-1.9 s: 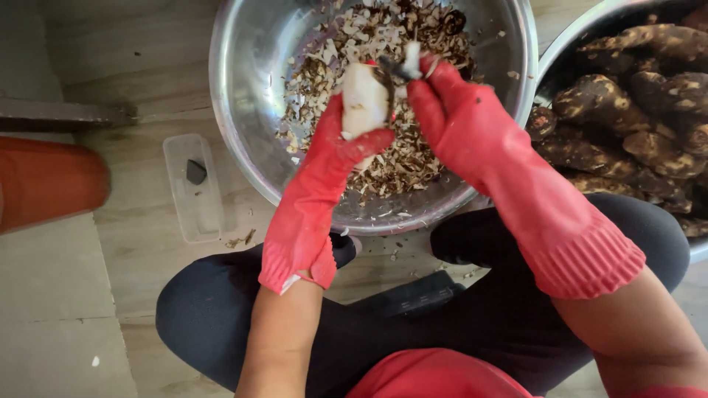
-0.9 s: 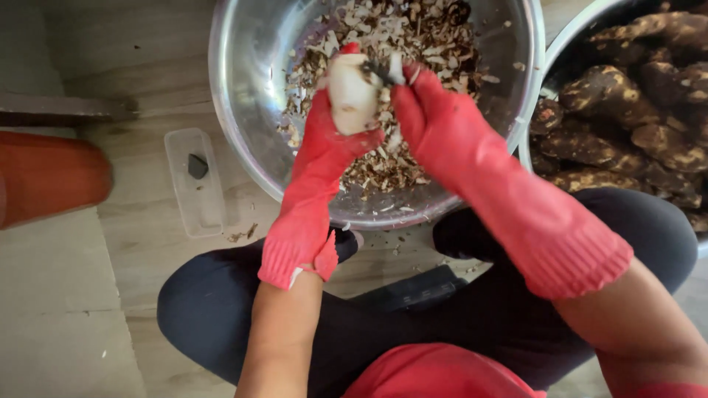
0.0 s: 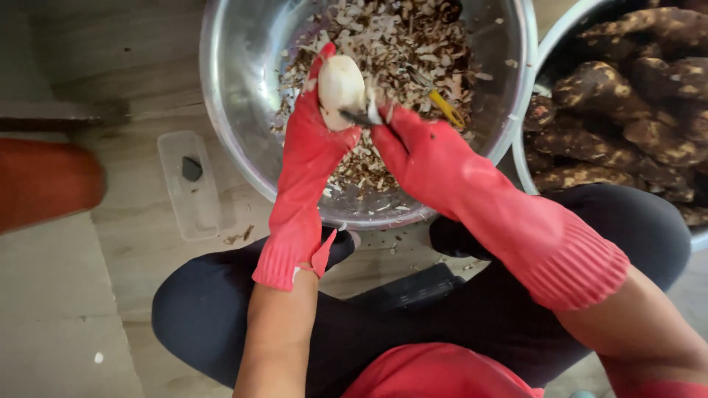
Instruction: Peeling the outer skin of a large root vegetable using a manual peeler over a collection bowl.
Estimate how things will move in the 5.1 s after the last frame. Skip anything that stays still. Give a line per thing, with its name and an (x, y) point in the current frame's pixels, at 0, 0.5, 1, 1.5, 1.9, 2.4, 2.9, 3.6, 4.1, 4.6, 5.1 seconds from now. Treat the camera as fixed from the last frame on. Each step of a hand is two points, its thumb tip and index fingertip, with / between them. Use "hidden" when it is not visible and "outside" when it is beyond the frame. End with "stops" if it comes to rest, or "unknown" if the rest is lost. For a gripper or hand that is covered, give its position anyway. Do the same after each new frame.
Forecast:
peeled white root vegetable: (341, 92) (324, 85) (315, 85) (314, 81) (319, 81) (295, 74) (279, 74) (309, 81) (288, 82) (339, 104) (333, 104)
black Y-shaped peeler: (365, 117) (365, 99) (352, 133) (353, 135) (357, 128) (350, 123) (353, 107) (342, 115) (345, 150) (363, 76) (359, 110)
left hand: (360, 126)/(332, 49) (361, 135)/(317, 74) (350, 123)/(319, 71) (359, 123)/(311, 62) (360, 130)/(323, 67) (339, 122)/(293, 55) (309, 117)/(283, 46) (276, 65)/(325, 55) (247, 66)/(289, 53) (319, 79)/(328, 66) (313, 80)/(314, 67)
right hand: (378, 120)/(377, 110) (380, 123)/(380, 107) (371, 150)/(363, 113) (363, 148)/(369, 105) (367, 136)/(374, 96) (366, 135)/(361, 112) (366, 128)/(361, 108) (355, 131)/(361, 79) (357, 159)/(360, 120) (372, 98)/(376, 77) (373, 126)/(366, 120)

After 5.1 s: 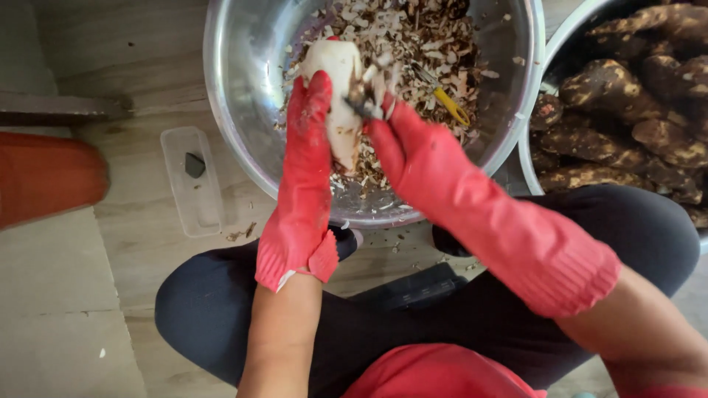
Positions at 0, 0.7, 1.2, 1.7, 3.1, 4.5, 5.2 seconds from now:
peeled white root vegetable: (341, 102) (342, 93) (325, 83) (309, 78) (332, 92) (322, 80) (293, 77)
black Y-shaped peeler: (367, 108) (365, 92) (355, 122) (351, 150) (357, 109) (343, 110) (354, 120)
left hand: (321, 77)/(322, 64) (326, 73)/(310, 62) (290, 66)/(276, 68) (265, 57)/(289, 50) (296, 62)/(338, 63) (286, 58)/(311, 51) (259, 64)/(279, 51)
right hand: (381, 124)/(374, 118) (375, 112)/(370, 106) (364, 133)/(364, 89) (364, 153)/(368, 115) (370, 125)/(365, 109) (353, 130)/(357, 86) (364, 133)/(367, 100)

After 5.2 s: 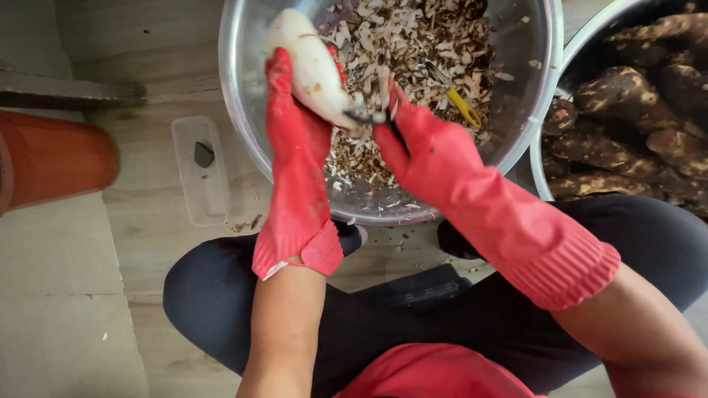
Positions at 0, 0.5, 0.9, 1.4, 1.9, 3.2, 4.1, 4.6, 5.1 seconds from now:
peeled white root vegetable: (312, 71) (326, 75) (323, 78) (332, 82) (349, 86) (352, 68) (363, 65) (349, 55) (367, 60)
black Y-shaped peeler: (371, 117) (355, 111) (370, 114) (380, 101) (393, 70) (371, 91) (386, 79) (370, 102) (390, 64)
left hand: (280, 56)/(299, 44) (289, 58)/(337, 47) (299, 56)/(325, 53) (303, 59)/(339, 51) (323, 61)/(345, 53) (316, 67)/(335, 48) (398, 91)/(347, 31) (321, 49)/(316, 14) (367, 63)/(327, 19)
right hand: (381, 131)/(384, 98) (369, 130)/(372, 110) (382, 134)/(380, 84) (389, 128)/(381, 88) (396, 111)/(387, 90) (376, 107)/(389, 54) (389, 105)/(407, 51) (381, 115)/(392, 69) (392, 95)/(405, 49)

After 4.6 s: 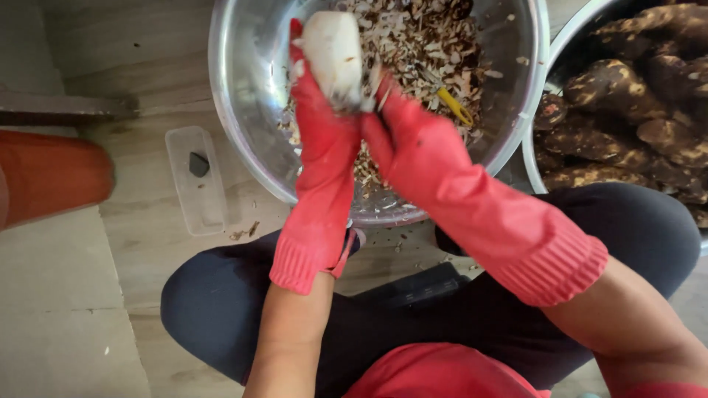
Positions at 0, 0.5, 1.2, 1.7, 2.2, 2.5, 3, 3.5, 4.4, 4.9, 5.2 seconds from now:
peeled white root vegetable: (335, 59) (354, 63) (357, 66) (346, 66) (349, 69) (319, 68) (312, 70) (318, 61) (292, 71) (335, 99) (339, 101)
black Y-shaped peeler: (358, 104) (375, 66) (380, 63) (361, 118) (387, 64) (357, 122) (349, 120) (339, 111) (348, 143) (362, 86) (372, 63)
left hand: (307, 53)/(301, 20) (353, 66)/(313, 24) (384, 75)/(320, 22) (339, 76)/(313, 41) (364, 80)/(326, 41) (334, 114)/(299, 48) (293, 67)/(297, 49) (302, 62)/(288, 41) (279, 60)/(254, 50) (315, 76)/(340, 78) (319, 78)/(357, 73)
right hand: (369, 117)/(378, 70) (379, 96)/(389, 51) (383, 91)/(397, 50) (369, 128)/(391, 111) (390, 89)/(392, 72) (372, 139)/(371, 126) (356, 138)/(362, 88) (349, 132)/(358, 72) (359, 149)/(362, 91) (378, 101)/(379, 97) (385, 84)/(400, 81)

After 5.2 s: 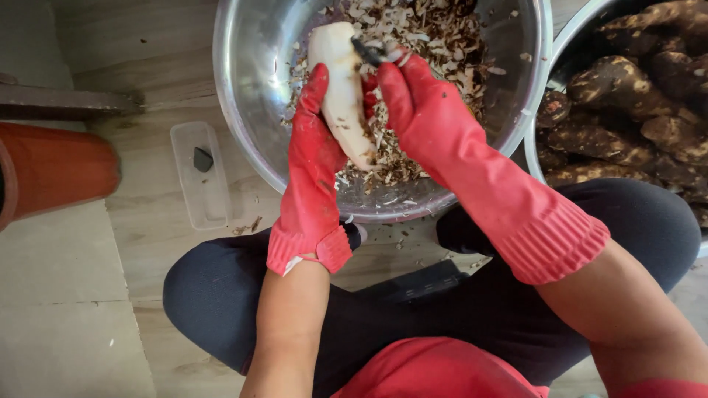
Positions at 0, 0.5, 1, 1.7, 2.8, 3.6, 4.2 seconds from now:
peeled white root vegetable: (342, 94) (336, 103) (344, 95) (337, 94) (313, 75) (304, 70) (290, 77)
black Y-shaped peeler: (375, 55) (363, 70) (357, 89) (356, 74) (375, 83) (347, 125) (356, 139)
left hand: (322, 70)/(360, 67) (306, 64)/(358, 59) (319, 60)/(328, 47) (289, 57)/(341, 46) (279, 53)/(288, 38) (287, 52)/(279, 35) (268, 52)/(236, 20)
right hand: (388, 76)/(403, 74) (372, 93)/(369, 90) (368, 107)/(373, 75) (367, 90)/(373, 61) (382, 99)/(396, 91) (349, 141)/(359, 119) (365, 157)/(391, 145)

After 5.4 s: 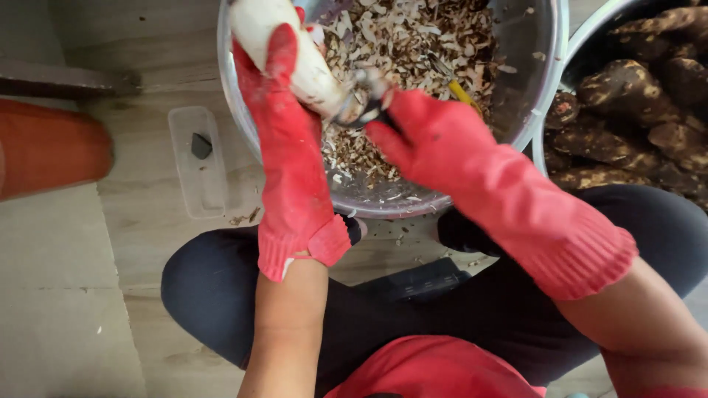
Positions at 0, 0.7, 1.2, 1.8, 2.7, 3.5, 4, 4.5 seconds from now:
peeled white root vegetable: (299, 60) (294, 62) (332, 75) (335, 72) (319, 57) (333, 59) (348, 81) (334, 77)
black Y-shaped peeler: (365, 111) (395, 92) (367, 127) (366, 98) (356, 102) (364, 93) (377, 69) (368, 92)
left hand: (282, 33)/(249, 6) (264, 33)/(285, 13) (305, 35)/(320, 33) (316, 36)/(304, 17) (292, 28)/(269, 14) (321, 40)/(290, 11) (315, 42)/(324, 15) (299, 41)/(312, 12)
right hand: (373, 132)/(389, 106) (403, 108)/(422, 107) (380, 135)/(392, 148) (378, 118)/(394, 123) (368, 120)/(382, 117) (371, 120)/(385, 112) (388, 92)/(400, 82) (376, 125)/(374, 133)

